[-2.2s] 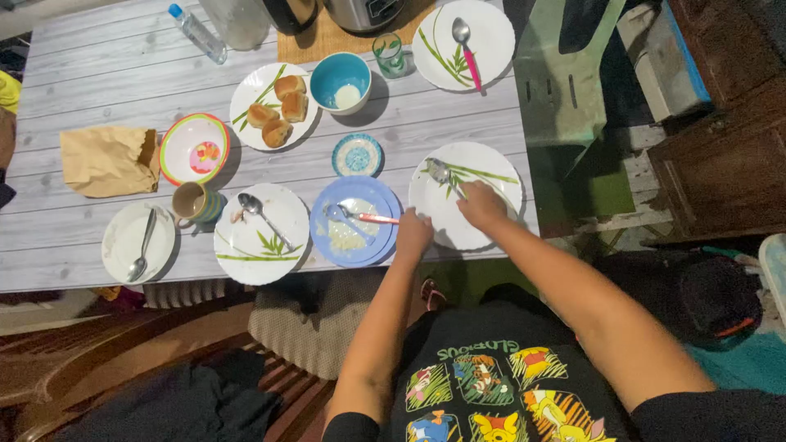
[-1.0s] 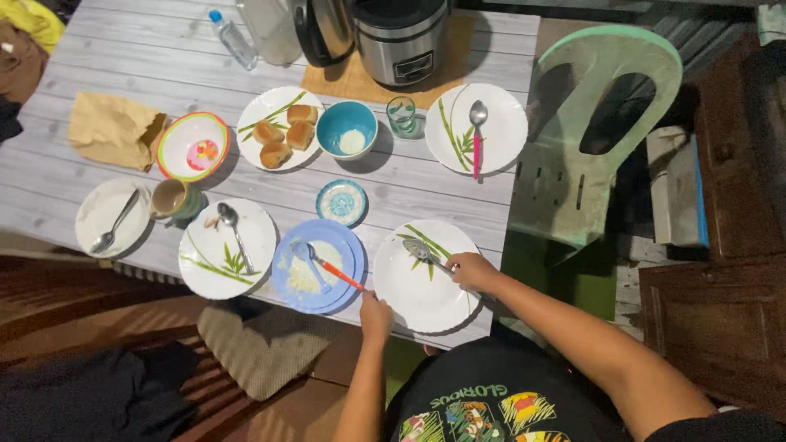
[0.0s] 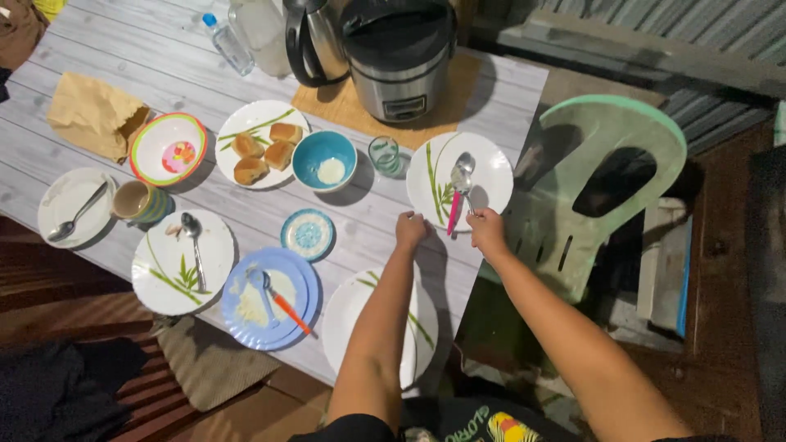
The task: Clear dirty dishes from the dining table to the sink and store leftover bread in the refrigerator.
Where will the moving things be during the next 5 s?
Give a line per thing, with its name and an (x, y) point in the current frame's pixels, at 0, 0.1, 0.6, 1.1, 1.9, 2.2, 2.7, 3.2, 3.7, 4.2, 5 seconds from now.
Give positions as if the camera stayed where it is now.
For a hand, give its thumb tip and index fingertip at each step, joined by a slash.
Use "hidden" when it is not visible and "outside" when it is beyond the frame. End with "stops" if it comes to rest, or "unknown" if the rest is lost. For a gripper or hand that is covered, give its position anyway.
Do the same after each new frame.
white plate with bamboo pattern: (459, 180) (459, 180) (470, 178) (450, 210) (383, 330) (376, 339) (370, 347) (373, 356) stops
white bamboo plate with food scraps: (183, 260) (183, 260) (183, 260) (183, 260) (183, 260) (183, 260) (183, 260) (183, 260) (183, 260) (194, 257) (266, 296)
metal spoon: (464, 190) (470, 177) (477, 168) (454, 201) (423, 268) (425, 273) (422, 293) (408, 299) (385, 310) (380, 307) (351, 292)
spoon with pink handle: (458, 196) (458, 196) (458, 196) (444, 211) (409, 282) (410, 288) (405, 310) (400, 318) (369, 324) (360, 319) (338, 314)
metal spoon: (195, 248) (195, 248) (195, 248) (195, 248) (195, 248) (195, 248) (195, 248) (195, 248) (195, 248) (195, 248) (283, 288)
left hand: (421, 211)/(417, 211) (428, 204)/(417, 205) (437, 211)/(422, 202) (415, 250)/(407, 239) (358, 354)/(349, 339) (354, 355)/(349, 341) (353, 350)/(338, 343) (311, 318)/(317, 326) (203, 295)/(217, 298) (206, 295)/(197, 290) (250, 342)/(246, 328)
right hand: (466, 214)/(468, 214) (470, 200)/(471, 200) (462, 188)/(475, 195) (446, 229)/(460, 227) (418, 299)/(432, 285) (417, 302)/(430, 289) (410, 324)/(424, 307) (404, 332)/(418, 314) (380, 338)/(387, 328) (370, 337)/(381, 324) (340, 325)/(352, 318)

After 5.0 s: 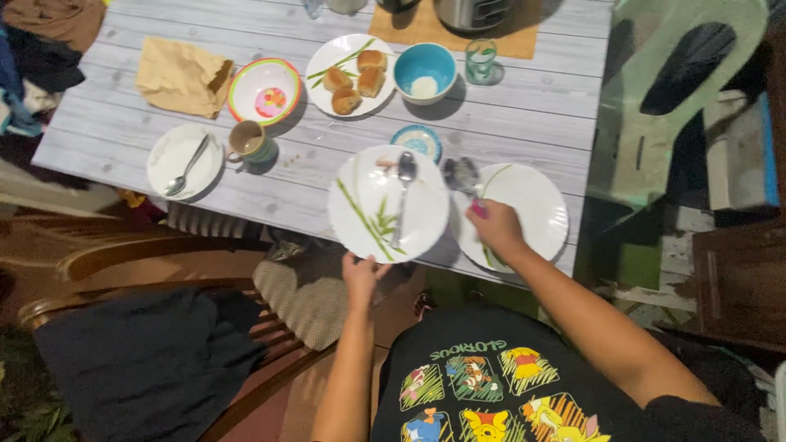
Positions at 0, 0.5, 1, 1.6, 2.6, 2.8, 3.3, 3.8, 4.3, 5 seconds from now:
white bamboo plate with food scraps: (388, 204) (471, 220) (507, 224) (509, 221) (503, 215) stops
white plate with gray floral rim: (185, 162) (185, 162) (185, 162) (185, 162) (185, 162) (185, 162) (185, 162) (187, 165) (170, 172) (381, 179)
metal spoon: (469, 184) (483, 196) (516, 201) (516, 203) (429, 208) (409, 208) (397, 207) (398, 207) (393, 180) (379, 185)
spoon with pink handle: (468, 198) (480, 205) (513, 209) (521, 211) (440, 208) (419, 206) (406, 208) (407, 207) (402, 182) (389, 186)
metal spoon: (403, 194) (493, 211) (518, 213) (520, 208) hidden hidden hidden hidden hidden hidden
metal spoon: (187, 168) (187, 168) (187, 168) (187, 168) (187, 168) (187, 168) (187, 168) (189, 172) (172, 183) (357, 173)
left hand: (371, 256)/(362, 247) (440, 265)/(432, 253) (464, 259)/(457, 246) (467, 252)/(460, 242) (367, 223)/(368, 228) (306, 210)/(311, 211) (210, 185)/(220, 185) (207, 184)/(201, 185) (183, 215)/(171, 207) (348, 213)/(351, 200)
right hand: (465, 212)/(470, 211) (478, 220)/(495, 226) (512, 228)/(524, 229) (518, 226)/(521, 221) (440, 222)/(449, 216) (416, 221)/(426, 215) (397, 220)/(407, 216) (401, 219)/(407, 215) (394, 192)/(403, 192) (393, 195)/(391, 187)

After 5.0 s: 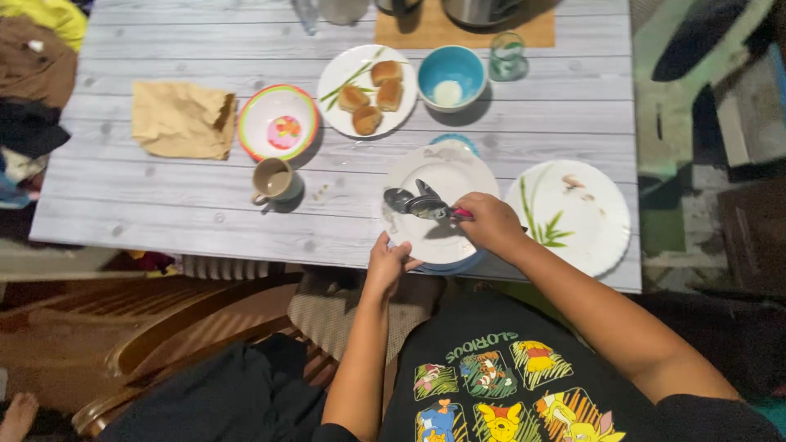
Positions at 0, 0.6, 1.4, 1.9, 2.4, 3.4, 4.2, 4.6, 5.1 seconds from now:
white plate with gray floral rim: (440, 204) (539, 227) (568, 227) (571, 221) (571, 221) (571, 221) hidden hidden hidden
light blue plastic plates: (445, 266) (445, 266) (445, 266) (445, 266) (435, 228) (445, 218) (568, 228) stops
metal spoon: (442, 212) (521, 227) (567, 216) (480, 219) (420, 228) (443, 222) (569, 215) (554, 223) (548, 226)
spoon with pink handle: (454, 212) (536, 228) (582, 220) (492, 218) (430, 224) (458, 217) (591, 212) (576, 221) (566, 221)
left hand: (407, 243)/(404, 229) (494, 248)/(492, 235) (531, 238)/(510, 232) (421, 230)/(417, 231) (397, 246)/(388, 245) (400, 236)/(393, 233) (515, 223)/(506, 217) (517, 222)/(503, 212) (512, 221)/(501, 213)
right hand: (460, 221)/(456, 212) (534, 240)/(534, 229) (561, 231)/(580, 225) (481, 237)/(493, 226) (429, 239)/(438, 226) (465, 222)/(464, 214) (582, 233)/(597, 216) (570, 239)/(580, 220) (561, 238)/(568, 212)

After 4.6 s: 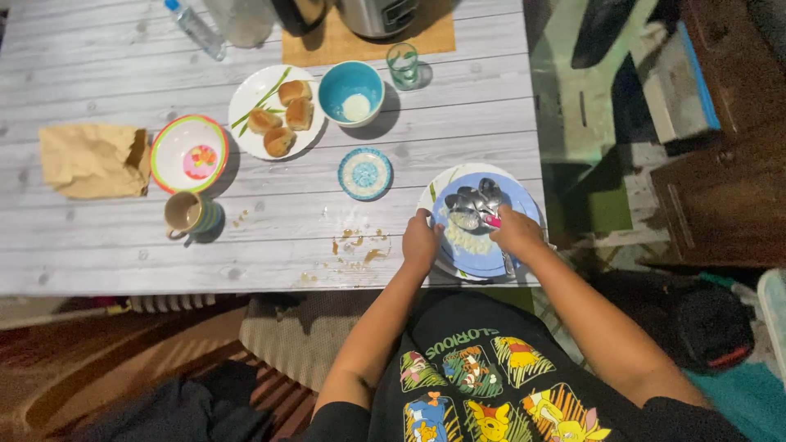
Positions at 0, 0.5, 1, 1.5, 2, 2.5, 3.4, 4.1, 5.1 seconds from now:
spoon with pink handle: (489, 220) (478, 222) (476, 220) hidden hidden hidden (465, 216) stops
teal bowl: (350, 93) (350, 93) (350, 93) (350, 93) (353, 88) (352, 100) (361, 169) (355, 164) (353, 199)
white bowl with orange and green rim: (189, 155) (189, 155) (189, 155) (189, 155) (189, 155) (189, 155) (190, 156) (208, 138) (359, 203)
left hand: (441, 225)/(428, 216) (437, 224)/(427, 217) (436, 225)/(425, 217) (377, 201)/(368, 196) (351, 180)/(344, 175) (327, 180)/(325, 178) (218, 176)/(228, 168) (234, 181)/(235, 175) (334, 217)/(332, 203)
right hand: (492, 237)/(500, 217) (482, 237)/(487, 211) (480, 236)/(489, 204) (419, 186)/(420, 170) (371, 106)/(382, 105) (384, 123)/(386, 111) (412, 157)/(408, 167) (389, 173)/(390, 170) (387, 196)/(390, 192)

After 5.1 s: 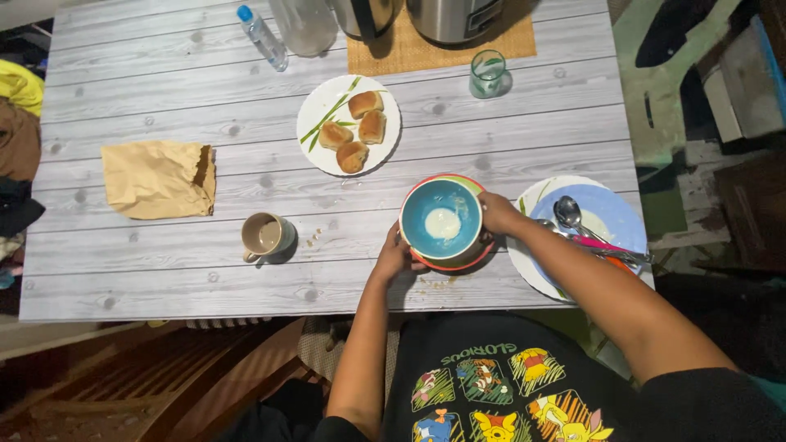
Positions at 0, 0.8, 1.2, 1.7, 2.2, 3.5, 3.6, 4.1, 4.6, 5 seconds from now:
white bamboo plate with food scraps: (574, 237) (574, 237) (574, 237) (574, 237) (571, 247) (637, 278) (654, 292) outside outside outside
light blue plastic plates: (587, 238) (587, 238) (587, 238) (587, 238) (583, 249) (645, 290) (664, 304) outside outside outside
metal spoon: (592, 247) (592, 247) (592, 247) (592, 247) (601, 264) (681, 307) (707, 325) outside outside outside
spoon with pink handle: (589, 242) (589, 242) (589, 242) (589, 242) (600, 255) (681, 301) (705, 318) outside outside outside
spoon with orange handle: (610, 259) (610, 259) (610, 259) (610, 259) (619, 270) (662, 329) (681, 346) outside outside outside
left hand: (411, 237)/(405, 220) (408, 231)/(406, 213) (400, 237)/(414, 241) (486, 260)/(490, 269) (520, 249)/(488, 245) (570, 221)/(557, 219) (589, 228)/(577, 229) (752, 365)/(725, 349) outside outside
right hand: (469, 214)/(469, 208) (489, 207)/(485, 205) (582, 189)/(579, 182) (605, 214)/(607, 203) (607, 215)/(606, 201) (660, 301)/(654, 297) (675, 319)/(668, 315) outside outside outside

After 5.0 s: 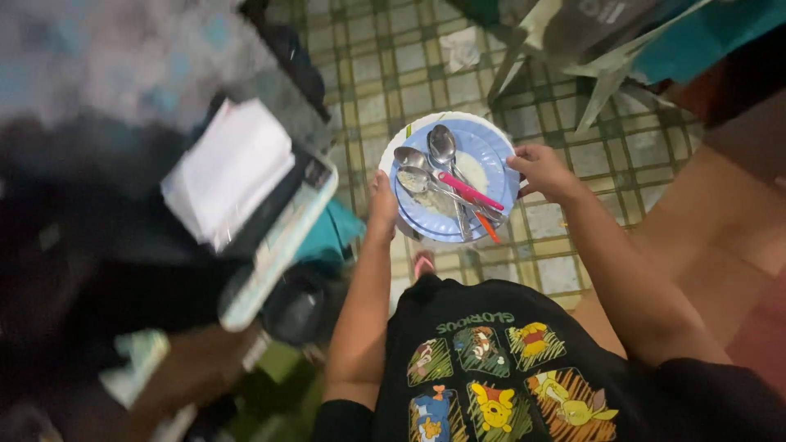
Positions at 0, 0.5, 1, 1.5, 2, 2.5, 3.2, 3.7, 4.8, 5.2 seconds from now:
white bamboo plate with food scraps: (448, 176) (456, 49) outside outside outside outside outside outside outside hidden
light blue plastic plates: (453, 179) (459, 53) outside outside outside outside outside outside outside hidden
metal spoon: (442, 190) (447, 76) outside outside outside outside outside outside hidden hidden
spoon with pink handle: (451, 182) (457, 56) outside outside outside outside outside outside outside hidden
spoon with orange handle: (475, 211) (470, 104) outside outside outside outside outside outside hidden hidden
left hand: (379, 171)/(391, 171) (392, 34)/(404, 46) outside outside outside outside outside outside outside (631, 106)/(620, 123)
right hand: (507, 158)/(504, 159) (518, 59)/(518, 65) outside outside outside outside outside outside outside (588, 118)/(590, 137)

